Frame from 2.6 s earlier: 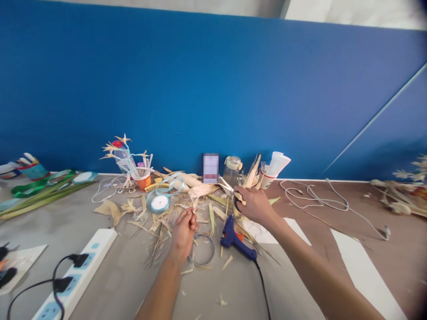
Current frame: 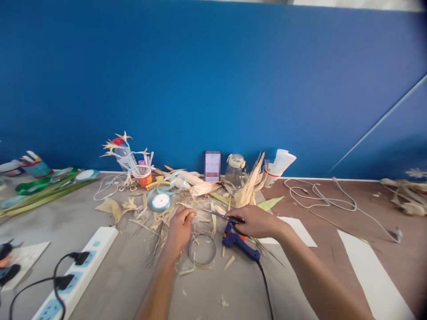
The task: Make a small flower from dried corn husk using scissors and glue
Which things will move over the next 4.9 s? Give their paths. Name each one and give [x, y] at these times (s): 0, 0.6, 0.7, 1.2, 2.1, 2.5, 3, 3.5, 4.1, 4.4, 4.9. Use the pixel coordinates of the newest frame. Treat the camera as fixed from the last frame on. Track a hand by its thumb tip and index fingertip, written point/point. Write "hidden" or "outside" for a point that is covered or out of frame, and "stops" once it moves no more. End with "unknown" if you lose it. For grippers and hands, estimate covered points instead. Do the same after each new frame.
black-handled scissors: [226, 218] [224, 219] [225, 220] [227, 222] [227, 223] [226, 225] [226, 212] [213, 218] stops
small pointed corn husk petal: [197, 212] [197, 214] [197, 214] [200, 217] [201, 219] [202, 219] [189, 204] [184, 200] stops
left hand: [195, 214]/[198, 214] [192, 215]/[199, 216] [193, 216]/[199, 217] [193, 217]/[199, 219] [195, 218]/[199, 222] [197, 219]/[201, 223] [187, 207]/[190, 209] [187, 207]/[185, 206] [191, 208]/[189, 210] stops
right hand: [240, 226]/[228, 223] [240, 227]/[226, 226] [240, 227]/[227, 228] [243, 229]/[232, 233] [244, 232]/[234, 234] [243, 232]/[232, 235] [227, 220]/[222, 214] [212, 228]/[208, 222] stops

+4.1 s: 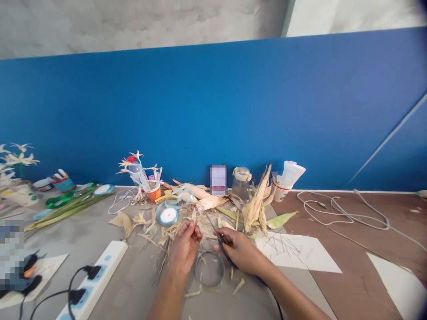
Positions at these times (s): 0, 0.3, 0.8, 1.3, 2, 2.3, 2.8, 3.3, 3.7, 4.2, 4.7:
black-handled scissors: [218, 234] [218, 234] [218, 234] [226, 229] [224, 217] [218, 217] [215, 215] [221, 213] stops
small pointed corn husk petal: [193, 216] [194, 217] [192, 217] [194, 219] [193, 218] [193, 219] [196, 219] [202, 221] [210, 221] stops
left hand: [197, 223]/[195, 225] [197, 225]/[193, 223] [197, 225]/[193, 224] [196, 226]/[191, 224] [199, 225]/[195, 225] [201, 226]/[197, 227] [202, 228]/[197, 228] [208, 230]/[204, 228] [212, 230]/[212, 233] [213, 230]/[213, 238] [213, 231]/[214, 237]
right hand: [218, 246]/[214, 241] [218, 246]/[214, 241] [218, 246]/[213, 240] [234, 237]/[229, 226] [228, 223]/[227, 219] [221, 221]/[220, 219] [220, 218]/[216, 217] [207, 229]/[203, 225] [208, 227]/[211, 230] stops

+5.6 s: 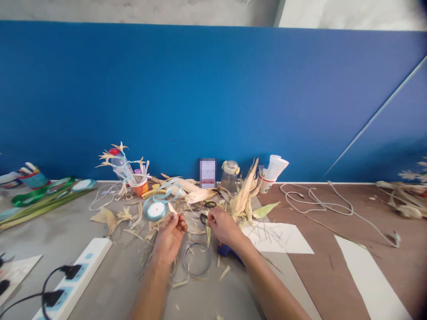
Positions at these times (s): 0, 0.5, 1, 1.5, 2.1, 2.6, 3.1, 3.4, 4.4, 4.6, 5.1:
small pointed corn husk petal: [172, 209] [170, 208] [180, 210] [185, 212] [185, 214] [203, 237] [211, 244] [205, 240] [190, 212] [188, 210] [191, 213]
long pale corn husk strip: [195, 223] [195, 223] [194, 206] [192, 209] [194, 215] [204, 213] [203, 213] [204, 210] [226, 195] stops
left hand: [179, 216]/[177, 216] [178, 215]/[175, 216] [187, 217]/[185, 218] [191, 221]/[192, 222] [190, 220]/[189, 223] [204, 234]/[201, 245] [210, 245]/[208, 250] [209, 239]/[206, 247] [192, 220]/[192, 221] [191, 220]/[190, 219] [187, 223]/[190, 224]
right hand: [210, 221]/[208, 223] [204, 232]/[203, 233] [200, 217]/[202, 218] [194, 226]/[200, 227] [198, 229]/[199, 234] [205, 212]/[207, 217] [204, 218]/[209, 222] [208, 213]/[210, 217] [229, 198]/[232, 202] stops

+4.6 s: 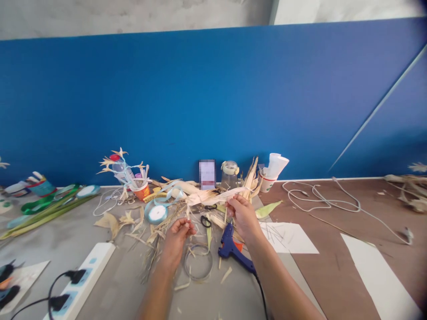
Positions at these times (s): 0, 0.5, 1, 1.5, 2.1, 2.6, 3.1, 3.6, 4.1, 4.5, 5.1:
small pointed corn husk petal: [188, 212] [192, 215] [194, 222] [195, 223] hidden hidden hidden hidden hidden hidden hidden
long pale corn husk strip: [223, 196] [223, 197] [222, 198] [221, 198] [209, 208] [200, 217] [198, 216] [192, 215] [183, 219] [180, 223] [166, 222]
left hand: [191, 222]/[190, 222] [188, 225]/[191, 226] [187, 230]/[191, 232] [190, 231]/[191, 231] [190, 222]/[191, 220] [190, 219]/[191, 223] [189, 220]/[189, 225] [181, 218]/[178, 221] [169, 228]/[188, 212] [187, 220]/[186, 219] [178, 217]/[177, 218]

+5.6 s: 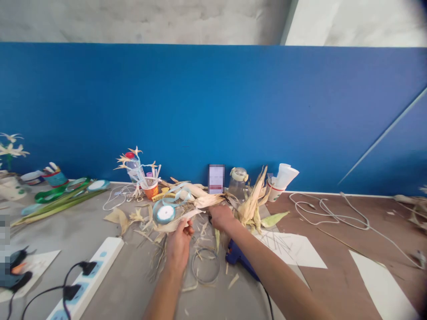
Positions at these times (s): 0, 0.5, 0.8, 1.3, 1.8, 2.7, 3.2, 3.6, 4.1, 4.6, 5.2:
black-handled scissors: [211, 214] [233, 220] [223, 243] [208, 241] [209, 240] [221, 228] [223, 216] [223, 214] [223, 210] stops
long pale corn husk strip: [177, 221] [178, 222] [181, 221] [189, 223] [189, 224] [177, 222] [174, 220] [164, 229] [153, 249] stops
left hand: [187, 218]/[187, 218] [187, 218]/[187, 220] [188, 218]/[186, 221] [196, 221]/[193, 223] [200, 222]/[198, 227] [191, 218]/[190, 222] [187, 220]/[184, 216] [182, 218]/[180, 215] [186, 220]/[183, 218] [188, 220]/[186, 219] [203, 224]/[205, 231]
right hand: [213, 220]/[210, 212] [238, 227]/[228, 222] [223, 251]/[213, 243] [208, 246]/[199, 238] [208, 247]/[198, 239] [219, 233]/[216, 221] [227, 215]/[226, 211] [225, 212]/[225, 212] [204, 230]/[202, 228] [204, 228]/[202, 229] [211, 219]/[215, 226]

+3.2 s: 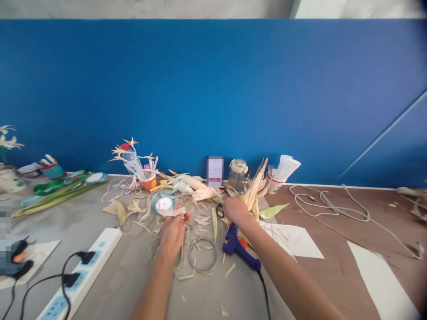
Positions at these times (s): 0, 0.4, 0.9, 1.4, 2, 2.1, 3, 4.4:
long pale corn husk strip: [171, 212] [161, 220] [151, 240] stops
left hand: [185, 212]/[181, 207] [179, 210]/[177, 207] [183, 211]/[180, 209] [185, 211]/[184, 210] [200, 216]/[203, 222] [205, 218]/[205, 222] [206, 220]/[206, 225] [202, 217]/[202, 218]
right hand: [225, 207]/[224, 203] [223, 204]/[223, 204] [202, 221]/[199, 219] [202, 219]/[200, 220] [208, 211]/[212, 217] [209, 211]/[212, 217] [210, 212]/[213, 216] [213, 211]/[214, 217]

